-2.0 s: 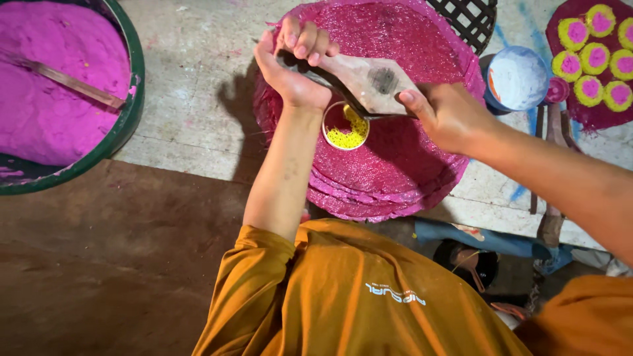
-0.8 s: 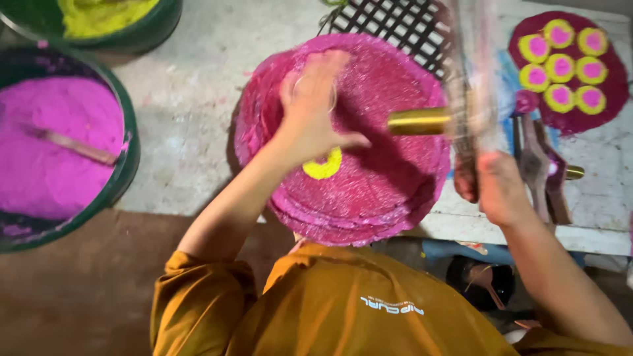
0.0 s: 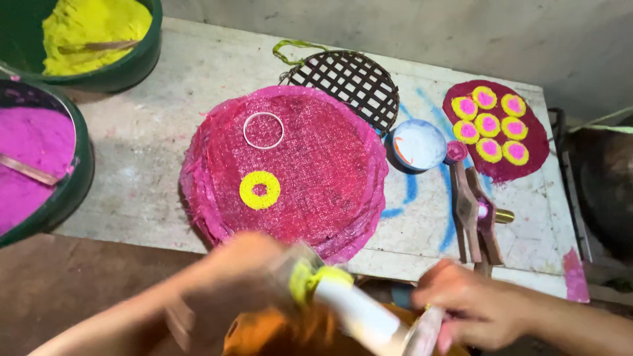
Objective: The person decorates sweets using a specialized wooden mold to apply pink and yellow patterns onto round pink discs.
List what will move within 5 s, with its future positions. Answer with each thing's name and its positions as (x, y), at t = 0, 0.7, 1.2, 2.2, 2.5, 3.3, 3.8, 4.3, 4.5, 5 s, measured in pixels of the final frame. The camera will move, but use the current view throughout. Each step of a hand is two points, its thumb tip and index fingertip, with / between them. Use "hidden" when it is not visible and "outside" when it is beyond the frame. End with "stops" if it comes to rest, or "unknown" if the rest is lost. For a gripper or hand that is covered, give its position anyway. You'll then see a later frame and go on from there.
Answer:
wooden dough press with brass nozzle: (321, 292) (91, 160) (16, 140) outside outside outside outside outside outside outside
wooden spatula with yellow dough: (99, 46) (99, 46) (99, 46) (99, 46) (99, 46) (87, 46) (49, 86) (85, 59) (94, 55) (45, 73)
left hand: (300, 266)/(297, 275) (122, 204)/(126, 197) (29, 173)/(27, 155) outside outside outside outside outside (12, 82)/outside (2, 102)/outside
right hand: (435, 342)/(440, 311) (127, 176)/(107, 136) (49, 127)/(40, 105) outside (38, 43)/(29, 34) (15, 47)/(24, 49) (40, 83)/(13, 80) (47, 44)/(48, 50) (15, 58)/(18, 55) (10, 64)/(7, 56)

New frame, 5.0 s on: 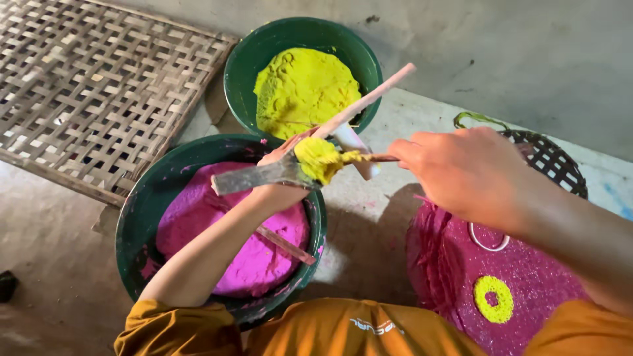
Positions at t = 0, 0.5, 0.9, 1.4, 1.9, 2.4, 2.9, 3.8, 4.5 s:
wooden dough press with brass nozzle: (307, 153) (277, 173) (316, 198) (295, 180) (293, 161) (332, 168) outside outside outside
white plastic ring mold: (489, 235) (489, 235) (489, 235) (489, 235) (489, 235) (489, 235) (489, 235) (489, 235) (508, 264)
wooden spatula with yellow dough: (378, 157) (375, 181) (383, 207) (344, 201) (340, 199) (329, 150) (318, 102) stops
stack of round pink mesh discs: (494, 267) (494, 267) (494, 267) (494, 267) (494, 267) (494, 267) (494, 267) (482, 256) (543, 269)
left hand: (326, 171)/(320, 136) (303, 183)/(290, 144) (328, 212)/(316, 165) (306, 178)/(281, 149) (300, 171)/(283, 151) (323, 223)/(332, 199) (450, 348)/(451, 328) (437, 203)/(425, 193) (498, 286)/(498, 283)
right hand: (416, 175)/(401, 160) (421, 206)/(413, 193) (353, 226)/(353, 216) (368, 238)/(347, 198) (355, 228)/(347, 201) (419, 142)/(409, 83) outside outside outside

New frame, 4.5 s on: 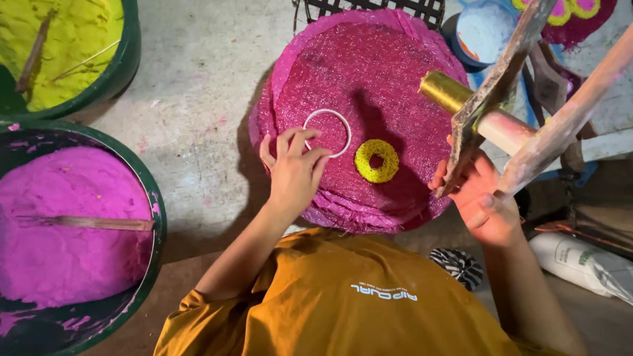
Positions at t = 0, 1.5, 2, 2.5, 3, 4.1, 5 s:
wooden dough press with brass nozzle: (500, 129) (346, 99) (344, 107) (471, 103) (357, 102) (332, 69) (308, 63)
white plastic ring mold: (326, 133) (320, 133) (320, 133) (322, 134) (297, 95) stops
left hand: (328, 160)/(328, 156) (256, 46)/(268, 44) (247, 52)/(270, 43) (331, 160)/(310, 90) (363, 105)/(363, 84) (215, 12)/(250, 22) (214, 3)/(236, 22)
right hand: (485, 200)/(451, 144) (385, 108)/(404, 147) (393, 117)/(401, 158) (528, 139)/(446, 155) (400, 169)/(383, 151) (376, 66)/(382, 112) (344, 74)/(360, 100)

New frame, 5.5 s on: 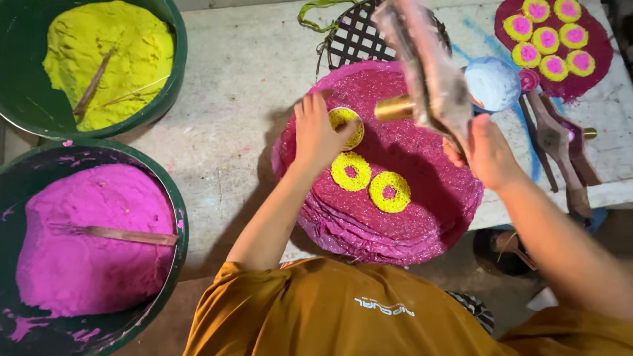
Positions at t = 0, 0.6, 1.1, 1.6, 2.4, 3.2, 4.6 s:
wooden dough press with brass nozzle: (430, 89) (513, 141) (432, 353) (203, 310) outside outside (69, 193)
white plastic ring mold: (344, 129) (364, 114) (377, 104) stops
wooden spatula with yellow dough: (94, 84) (94, 84) (94, 84) (94, 84) (124, 95) (69, 103) (84, 192)
left hand: (357, 119)/(331, 98) (429, 156)/(438, 71) (417, 352)/(427, 319) (198, 329)/(214, 294) outside/(7, 144) (29, 109)/(34, 106) (108, 201)/(63, 155)
right hand: (482, 117)/(446, 140) (515, 198)/(488, 188) (505, 347)/(490, 294) (373, 295)/(372, 257) (114, 91)/(117, 93) (83, 107)/(88, 106) (73, 213)/(52, 200)

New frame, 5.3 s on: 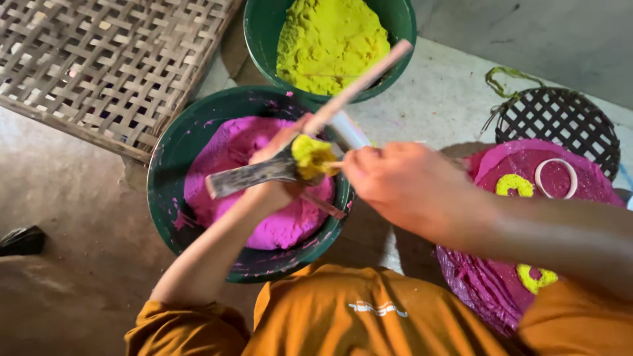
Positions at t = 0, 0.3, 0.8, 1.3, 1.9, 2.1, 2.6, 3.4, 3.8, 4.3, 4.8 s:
wooden dough press with brass nozzle: (305, 150) (305, 134) (277, 80) (288, 73) (438, 141) (485, 211) (556, 290) outside outside (573, 268) (593, 227)
white plastic ring mold: (556, 180) (556, 180) (556, 180) (556, 180) (556, 180) (556, 180) (556, 180) (556, 180) (496, 212) (516, 227) (516, 227)
wooden spatula with yellow dough: (338, 165) (336, 147) (336, 99) (336, 124) (349, 72) stops
stack of round pink mesh discs: (534, 237) (534, 237) (534, 237) (534, 237) (534, 237) (534, 237) (534, 237) (524, 241) (591, 241) stops
left hand: (314, 156)/(311, 116) (316, 150)/(309, 110) (298, 104)/(279, 66) (301, 84)/(290, 52) (395, 185)/(414, 169) (457, 239)/(467, 208) (525, 315)/(529, 302) (464, 186)/(445, 169) (489, 245)/(500, 223) (541, 167)/(591, 169) (524, 142)/(547, 134)
right hand: (367, 181)/(363, 164) (378, 162)/(372, 146) (353, 134)/(340, 93) (347, 143)/(345, 114) (538, 99)/(533, 25) (622, 234)/outside outside outside outside/(623, 297) outside/(554, 307) outside/(586, 273)

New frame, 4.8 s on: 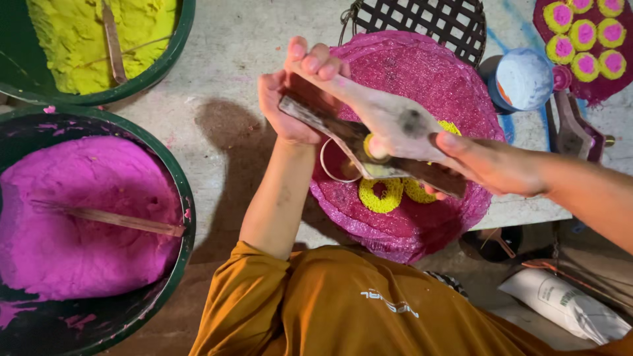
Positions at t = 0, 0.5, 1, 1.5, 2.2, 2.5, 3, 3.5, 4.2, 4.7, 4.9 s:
wooden dough press with brass nozzle: (388, 133) (378, 128) (361, 123) (475, 138) (431, 131) (376, 92) (368, 76) (361, 91) (537, 140) (574, 178) (574, 182)
white plastic ring mold: (341, 160) (341, 160) (341, 160) (348, 154) (341, 112) (341, 112) (341, 112) (341, 112) (337, 103) (334, 104) (340, 99)
left hand: (280, 74)/(296, 56) (287, 69)/(299, 61) (266, 52)/(286, 56) (352, 185)/(340, 115) (350, 83)/(368, 44) (266, 16)/(301, 31) (278, 18)/(297, 33) (277, 24)/(295, 41) (358, 112)/(352, 99) (358, 110)/(353, 92) (356, 113)/(354, 110)
right hand: (447, 138)/(418, 171) (423, 132)/(417, 172) (405, 136)/(403, 174) (548, 172)/(464, 169) (493, 153)/(432, 168) (418, 92)/(416, 137) (402, 80)/(418, 116) (398, 95)/(411, 130) (564, 197)/(487, 174) (583, 236)/(515, 209) (586, 238)/(519, 210)

